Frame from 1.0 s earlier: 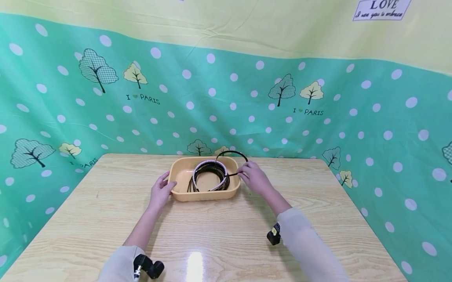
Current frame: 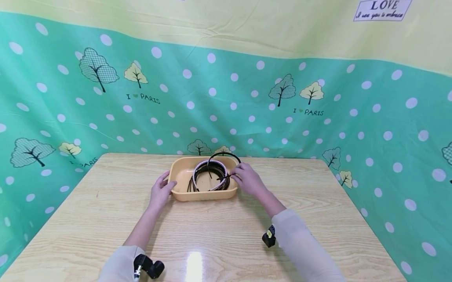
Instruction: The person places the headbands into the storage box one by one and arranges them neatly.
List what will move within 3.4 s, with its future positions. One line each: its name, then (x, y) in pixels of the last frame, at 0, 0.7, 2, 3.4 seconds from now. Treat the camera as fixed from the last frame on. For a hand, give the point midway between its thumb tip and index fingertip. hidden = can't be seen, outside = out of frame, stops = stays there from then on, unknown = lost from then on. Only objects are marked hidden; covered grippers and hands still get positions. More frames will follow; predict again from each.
black headband: (224, 164) (218, 167) (210, 174) (210, 174)
right hand: (228, 177) (223, 179) (214, 185) (213, 186)

